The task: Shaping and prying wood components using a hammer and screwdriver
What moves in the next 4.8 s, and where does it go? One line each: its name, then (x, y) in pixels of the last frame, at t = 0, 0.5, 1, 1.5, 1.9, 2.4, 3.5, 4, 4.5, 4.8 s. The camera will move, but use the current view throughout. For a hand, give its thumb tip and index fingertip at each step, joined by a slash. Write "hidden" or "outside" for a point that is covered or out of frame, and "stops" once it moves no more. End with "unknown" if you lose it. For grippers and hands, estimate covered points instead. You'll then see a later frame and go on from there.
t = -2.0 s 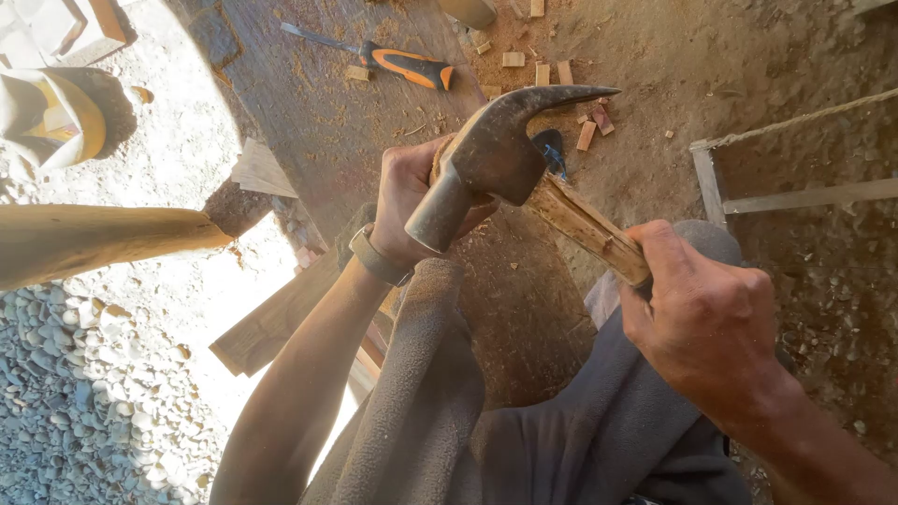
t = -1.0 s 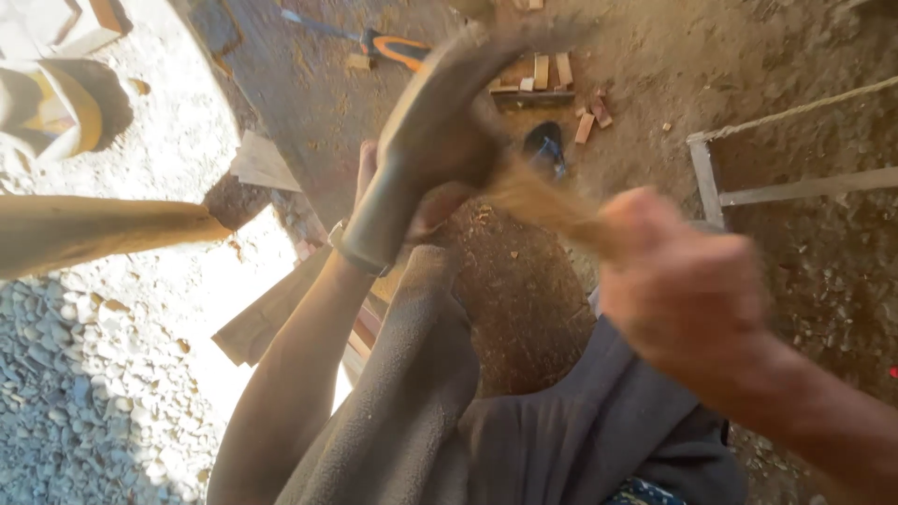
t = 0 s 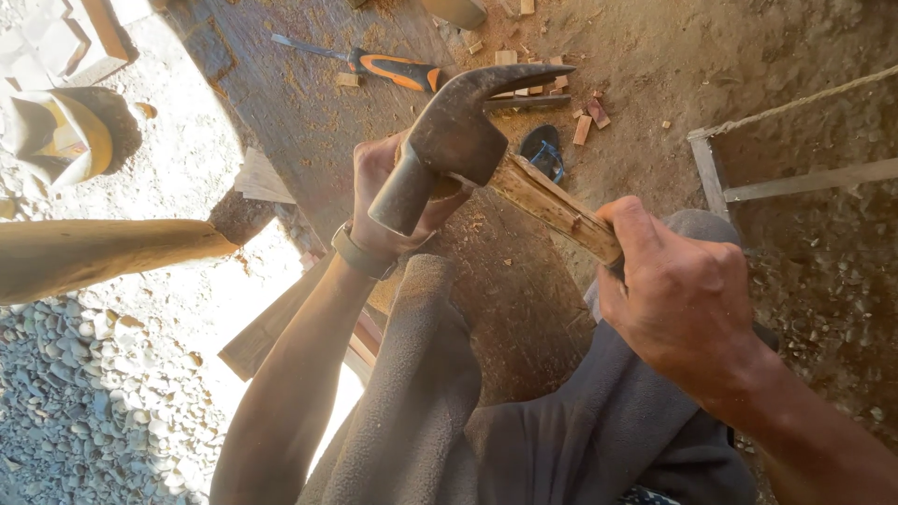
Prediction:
claw hammer with wooden handle and black grip: (568, 217) (565, 216) (528, 217) (580, 220) (731, 264) (744, 251) (649, 166) (706, 245) (740, 204) (717, 172)
chisel with round wooden handle: (438, 180) (439, 180) (397, 200) (378, 105) (517, 35) (517, 85) (520, 100) (506, 93) (533, 108) (535, 107)
left hand: (469, 194)/(450, 174) (466, 195)/(448, 177) (447, 207)/(412, 93) (457, 105)/(426, 93) (570, 94)/outside (527, 125)/(528, 87) (532, 131)/(533, 102) (519, 124)/(513, 96) (537, 143)/(532, 130) (537, 142)/(536, 126)
right hand: (608, 261)/(607, 216) (605, 263)/(602, 214) (598, 241)/(584, 217) (618, 230)/(627, 221) (680, 287)/(706, 299) (680, 286)/(712, 289) (647, 207)/(656, 197) (672, 285)/(689, 281) (697, 255)/(716, 244) (674, 200)/(688, 201)

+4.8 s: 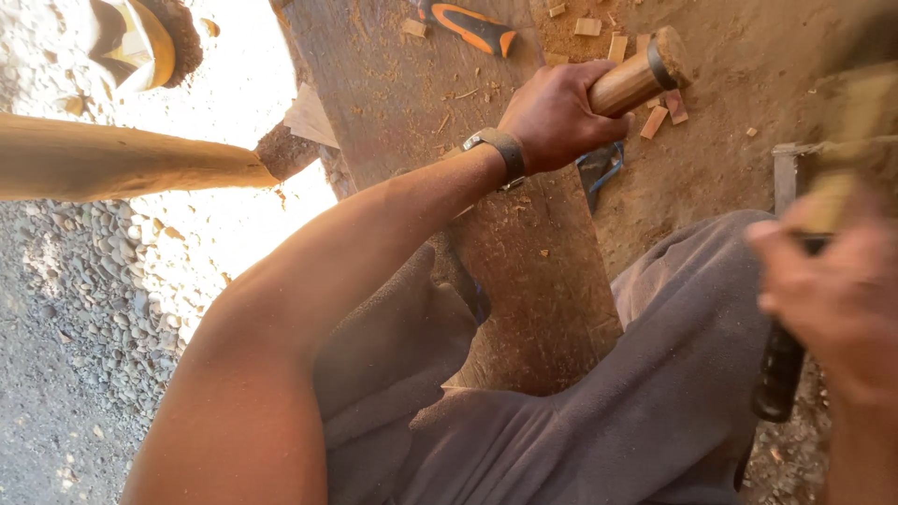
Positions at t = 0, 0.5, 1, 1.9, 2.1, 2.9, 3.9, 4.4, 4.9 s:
claw hammer with wooden handle and black grip: (835, 196) (749, 195) (757, 280) (673, 272) (673, 275) (567, 228) (613, 229) (531, 214) (613, 207)
chisel with round wooden handle: (623, 84) (600, 89) (427, 139) (499, 131) (488, 123) hidden (426, 121) (410, 84) (393, 44)
left hand: (616, 125)/(618, 106) (593, 134)/(606, 99) (500, 231)/(487, 171) (528, 175)/(515, 159) (515, 166)/(504, 159) (439, 157)/(444, 127) (479, 187)/(453, 144) (455, 145)/(444, 85) (476, 72)/(451, 48)
right hand: (768, 220)/(785, 225) (735, 247)/(775, 223) (693, 321)/(721, 334) (632, 324)/(654, 332) (634, 327)/(655, 333) (640, 211)/(647, 216) (640, 285)/(654, 237) (605, 230)/(623, 224) (659, 272)/(672, 225)

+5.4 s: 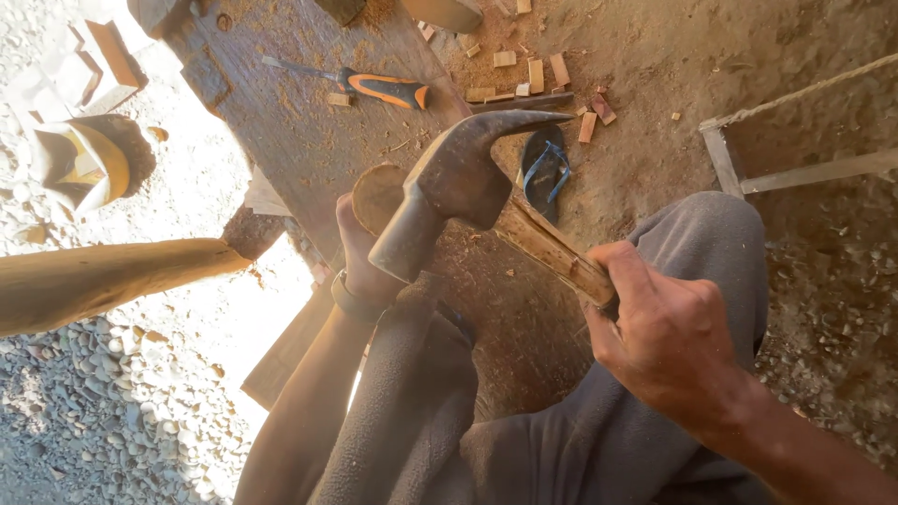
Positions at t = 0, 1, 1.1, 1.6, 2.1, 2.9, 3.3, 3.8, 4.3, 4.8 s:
claw hammer with wooden handle and black grip: (558, 258) (586, 268) (586, 276) (578, 325) (581, 309) (576, 307) (578, 308) (602, 287) (625, 283) (616, 282)
chisel with round wooden handle: (379, 199) (270, 228) (252, 254) (280, 420) (262, 379) (268, 374) (247, 356) (144, 250) (420, 173) (405, 164)
flat wooden board with notched end: (306, 334) (306, 334) (306, 334) (333, 320) (320, 305) (352, 315) (340, 308) (307, 338) stops
left hand: (442, 221)/(420, 195) (337, 155)/(327, 175) (328, 177)/(292, 192) (335, 387)/(290, 350) (270, 370)/(269, 369) (302, 352)/(302, 346) (292, 336)/(289, 330) (227, 229)/(198, 239) (480, 180)/(446, 201) (469, 170)/(444, 194)
right hand: (594, 302)/(594, 261) (617, 306)/(623, 288) (618, 310)/(635, 299) (579, 324)/(588, 315) (576, 320)/(581, 291) (573, 318)/(581, 293) (580, 325)/(589, 303) (608, 326)/(632, 314) (616, 324)/(628, 313) (607, 327)/(618, 317)

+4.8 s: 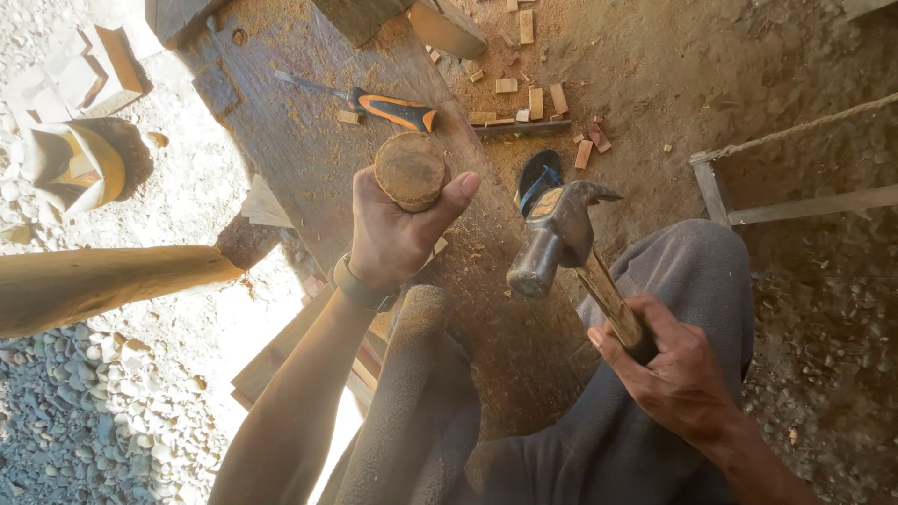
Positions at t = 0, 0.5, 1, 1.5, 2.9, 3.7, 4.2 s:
claw hammer with wooden handle and black grip: (608, 297) (611, 296) (617, 279) (574, 285) (561, 299) (568, 279) (565, 253)
chisel with round wooden handle: (410, 173) (432, 183) (452, 199) (413, 207) (379, 233) (417, 232) (442, 232)
left hand: (473, 182)/(447, 204) (487, 194)/(460, 209) (503, 211)/(479, 218) (473, 257)/(474, 230) (454, 209)/(457, 194) (471, 254)/(447, 235) (473, 238)/(460, 220)
right hand: (598, 341)/(608, 332) (597, 341)/(611, 335) (606, 335)/(620, 325) (621, 343)/(627, 307) (622, 300)/(618, 298) (614, 314)/(615, 291) (613, 292)/(610, 264)

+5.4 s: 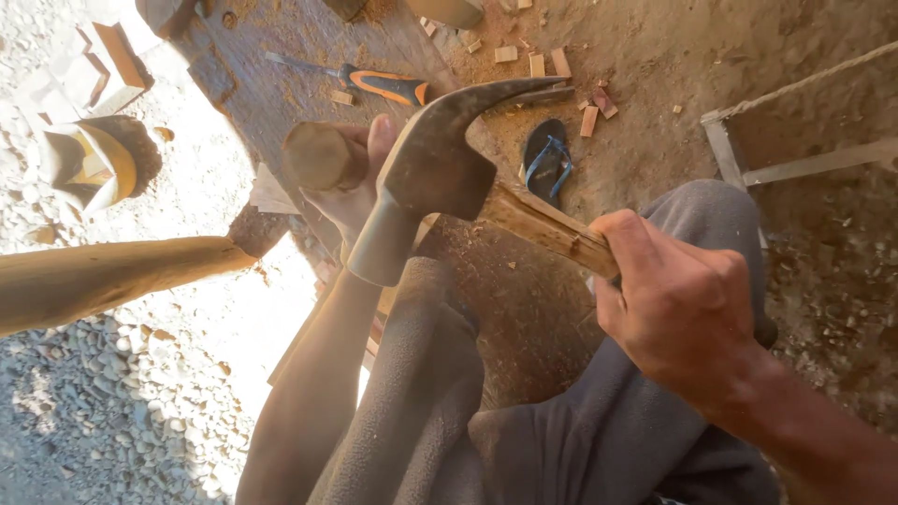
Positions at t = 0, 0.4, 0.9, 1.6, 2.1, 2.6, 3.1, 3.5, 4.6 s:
claw hammer with wooden handle and black grip: (558, 234) (573, 240) (571, 235) (577, 230) (566, 238) (544, 222) (547, 238) (573, 229) (565, 267)
chisel with round wooden handle: (328, 157) (389, 183) (390, 180) (395, 176) hidden hidden hidden hidden (362, 192)
flat wooden board with notched end: (288, 358) (288, 358) (288, 358) (288, 358) (288, 358) (288, 358) (328, 362) (346, 322) (281, 352)
left hand: (442, 160)/(418, 136) (449, 204)/(431, 195) (462, 209)/(439, 182) (466, 206)/(447, 180) (489, 181)/(516, 86) (435, 268)/(398, 192) (356, 317)/(328, 285) (334, 341)/(327, 334) (429, 209)/(412, 221)
right hand: (608, 272)/(604, 234) (611, 277)/(610, 247) (608, 275)/(607, 237) (614, 272)/(611, 237) (622, 273)/(621, 235) (602, 259)/(593, 227) (608, 267)/(592, 239) (629, 270)/(629, 253) (609, 285)/(614, 269)

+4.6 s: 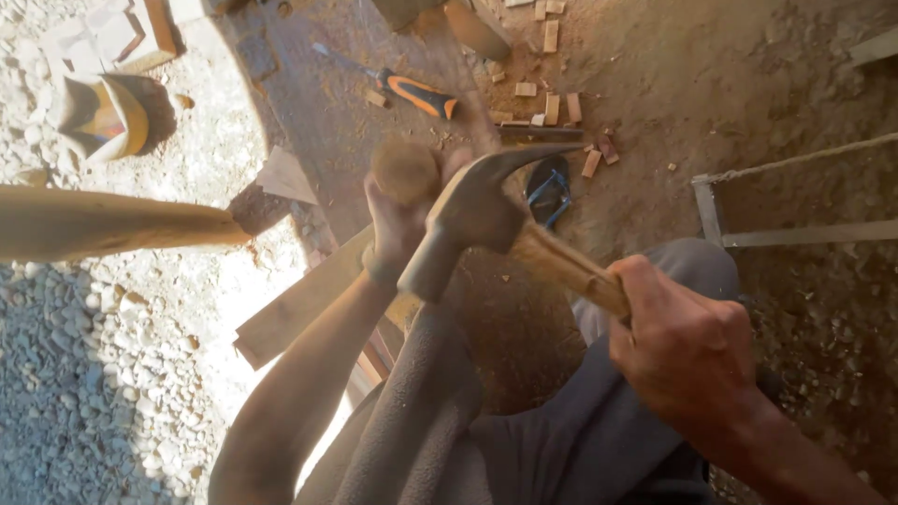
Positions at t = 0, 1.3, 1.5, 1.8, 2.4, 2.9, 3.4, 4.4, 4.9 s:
claw hammer with wooden handle and black grip: (578, 275) (685, 249) (726, 248) (723, 201) (703, 215) (691, 225) (717, 199) (691, 261) (696, 257)
chisel with round wooden handle: (407, 173) (572, 121) (570, 118) (576, 121) (548, 128) (547, 115) (541, 105) (552, 128) (563, 138)
left hand: (464, 199)/(447, 207) (575, 153)/(566, 128) (568, 152)/(560, 130) (568, 154)/(565, 130) (547, 160)/(546, 125) (551, 143)/(547, 111) (550, 138)/(540, 103) (567, 162)/(558, 119) (576, 170)/(559, 135)
right hand: (615, 298)/(623, 283) (663, 297)/(682, 300) (688, 286)/(706, 293) (681, 228)/(699, 228) (681, 248)/(692, 237) (652, 265)/(672, 265) (673, 242)/(688, 242) (651, 296)/(669, 298) (654, 293)/(673, 298)

